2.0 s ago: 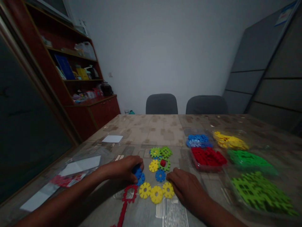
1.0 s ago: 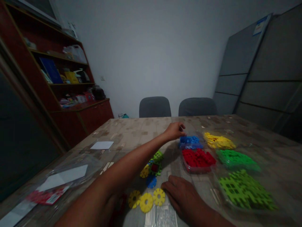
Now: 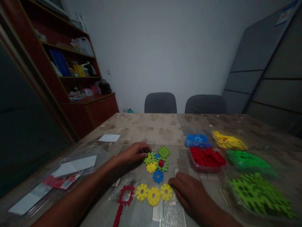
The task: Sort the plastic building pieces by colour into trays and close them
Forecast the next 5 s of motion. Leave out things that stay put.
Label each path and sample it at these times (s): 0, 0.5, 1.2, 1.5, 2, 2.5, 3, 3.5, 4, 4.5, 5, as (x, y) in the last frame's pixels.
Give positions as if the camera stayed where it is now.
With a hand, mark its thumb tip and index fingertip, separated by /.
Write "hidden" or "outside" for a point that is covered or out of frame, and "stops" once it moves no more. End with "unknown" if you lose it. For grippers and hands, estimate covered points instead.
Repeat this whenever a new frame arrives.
lime green grid piece: (150, 158) (150, 156) (157, 163) (154, 149) (154, 148) (155, 149) (159, 150) (163, 156) (164, 158) (170, 161) (202, 169)
lime green grid piece: (164, 152) (164, 152) (164, 152) (164, 152) (165, 154) (169, 151) (166, 158) (166, 160) (165, 160) (171, 165) hidden
left hand: (148, 155)/(151, 154) (148, 165)/(152, 152) (152, 172)/(160, 157) (151, 156)/(154, 144) (151, 156)/(154, 144) (152, 156)/(155, 145) (156, 158)/(158, 146) (155, 157)/(159, 149) (154, 158)/(159, 148) (154, 160)/(159, 151) (154, 160)/(159, 155)
right hand: (177, 190)/(169, 188) (177, 189)/(168, 187) (177, 188)/(169, 187) (179, 174)/(171, 172) (168, 161)/(167, 159) (174, 156)/(168, 148) (174, 157)/(168, 153) (172, 164)/(164, 152) (169, 166)/(162, 152) (174, 171)/(166, 153) unknown

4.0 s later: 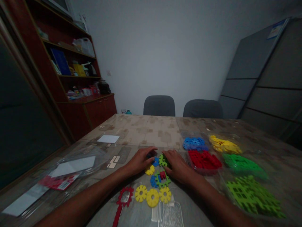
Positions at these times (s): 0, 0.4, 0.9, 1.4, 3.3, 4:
lime green grid piece: (163, 160) (169, 164) (200, 171) (237, 180) (235, 188) (238, 193)
lime green grid piece: (164, 163) (170, 167) hidden hidden hidden hidden
left hand: (153, 160)/(158, 150) (153, 162)/(158, 153) (153, 163)/(158, 157) (154, 162)/(158, 159) unknown
right hand: (167, 168)/(161, 154) (173, 173)/(166, 155) unknown

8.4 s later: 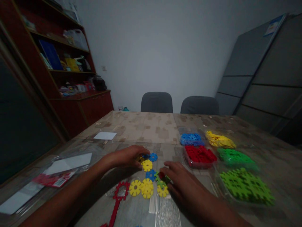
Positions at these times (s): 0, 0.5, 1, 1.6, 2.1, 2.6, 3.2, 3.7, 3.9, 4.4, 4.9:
small red cube: (162, 175) (167, 160) hidden hidden hidden hidden hidden hidden hidden hidden hidden
lime green square frame: (161, 179) (161, 179) (161, 179) (159, 180) (192, 156) (228, 166) (233, 185) (233, 185) (233, 184) (233, 184) hidden
yellow flower disc: (142, 160) (142, 161) (142, 163) hidden hidden hidden hidden hidden hidden (139, 166) (139, 166)
left hand: (141, 168)/(151, 158) (141, 166)/(151, 158) (138, 169)/(149, 159) (140, 167)/(149, 160) (141, 164)/(149, 159) (142, 163)/(149, 158) (143, 164)/(149, 158) (143, 163)/(149, 159) (143, 163)/(149, 159) (140, 161)/(147, 157) (138, 163)/(147, 157)
right hand: (169, 186)/(159, 178) (171, 162)/(164, 160) (194, 153)/(185, 146) (166, 183)/(163, 182) (201, 157)/(192, 157) (234, 166)/(225, 166) (232, 168)/(224, 170) (233, 170)/(225, 166) (245, 164)/(239, 164) (235, 168)/(228, 169) (214, 178)/(206, 177)

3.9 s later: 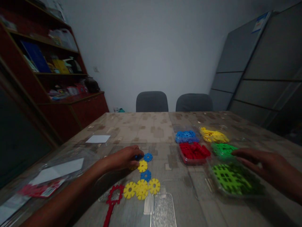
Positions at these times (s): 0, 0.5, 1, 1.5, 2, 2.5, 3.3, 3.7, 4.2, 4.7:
yellow flower disc: (154, 185) (154, 185) (154, 185) (153, 186) (149, 192) (144, 193) (146, 194) (145, 193) (145, 193) (186, 136)
yellow flower disc: (142, 190) (142, 190) (142, 190) (142, 190) (142, 190) (143, 192) (146, 194) (144, 193) (143, 202) (184, 144)
left hand: (138, 164)/(144, 159) (135, 162)/(142, 157) (132, 165)/(141, 158) (136, 172)/(144, 159) (133, 177)/(143, 163) (134, 176)/(143, 162) (133, 177)/(143, 163) (125, 188)/(140, 167) (126, 184)/(141, 166) (125, 183)/(141, 167)
right hand: (237, 158)/(231, 158) (227, 163)/(221, 163) (207, 174)/(199, 173) (161, 195)/(158, 185) (158, 192)/(156, 189) (148, 205)/(143, 188) (150, 207)/(143, 189) (148, 208)/(142, 184) (148, 208)/(144, 195) (185, 140)/(187, 140)

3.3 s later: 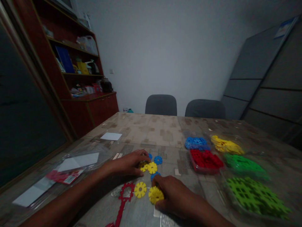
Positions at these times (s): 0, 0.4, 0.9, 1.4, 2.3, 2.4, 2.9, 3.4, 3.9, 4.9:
yellow flower disc: (156, 195) (155, 194) (156, 195) (199, 143) hidden hidden hidden hidden hidden hidden
yellow flower disc: (155, 195) (154, 195) (153, 203) (196, 150) hidden hidden hidden hidden hidden hidden
blue flower disc: (155, 177) (155, 177) (155, 177) (155, 177) (155, 177) (155, 177) (155, 177) (155, 177) (155, 177) (157, 185)
blue flower disc: (158, 160) (158, 160) (158, 160) (158, 160) (158, 160) (158, 160) (158, 160) (157, 160) (161, 169) (158, 182)
left hand: (143, 177)/(152, 165) (135, 186)/(150, 168) (136, 183)/(150, 167) (136, 182)/(150, 168) (140, 179)/(151, 166) (140, 178)/(150, 166) (134, 172)/(143, 165) (139, 168)/(147, 162) (144, 160)/(150, 155) (142, 164)/(144, 156)
right hand: (159, 210)/(152, 190) (158, 211)/(151, 185) (157, 210)/(153, 196) (197, 147)/(200, 147) (228, 133)/(227, 135) (227, 131)/(225, 134) (161, 186)/(157, 181) (155, 173)/(156, 157) (162, 173)/(162, 166) (161, 191)/(157, 178)

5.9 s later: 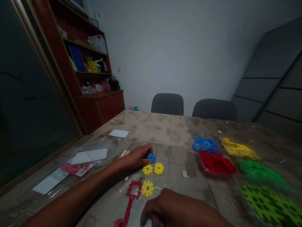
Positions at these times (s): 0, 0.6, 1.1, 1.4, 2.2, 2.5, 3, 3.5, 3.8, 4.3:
yellow flower disc: (159, 168) (159, 168) (159, 168) (159, 168) (159, 168) (159, 168) (159, 168) (163, 167) (162, 170) (151, 191)
blue flower disc: hidden (153, 204) (166, 163) (177, 151) hidden hidden hidden hidden hidden hidden
blue flower disc: hidden (154, 199) (167, 162) (178, 150) hidden hidden hidden hidden hidden hidden
blue flower disc: (151, 158) (153, 158) (160, 162) (174, 151) hidden hidden hidden hidden hidden hidden
blue flower disc: hidden (150, 209) (166, 164) (176, 153) hidden hidden hidden hidden hidden hidden
left hand: (149, 163)/(151, 156) (151, 159)/(153, 157) (160, 164)/(157, 160) (158, 158)/(157, 155) (154, 157)/(154, 157) (144, 162)/(148, 160) (143, 168)/(150, 161) (142, 169)/(149, 161) stops
right hand: outside (158, 212)/(153, 205) (164, 168)/(165, 166) (177, 154)/(176, 152) (209, 139)/(201, 133) (176, 160)/(169, 156) (160, 175)/(160, 168) (164, 169)/(165, 167) (164, 169)/(166, 169) (152, 196)/(147, 185)

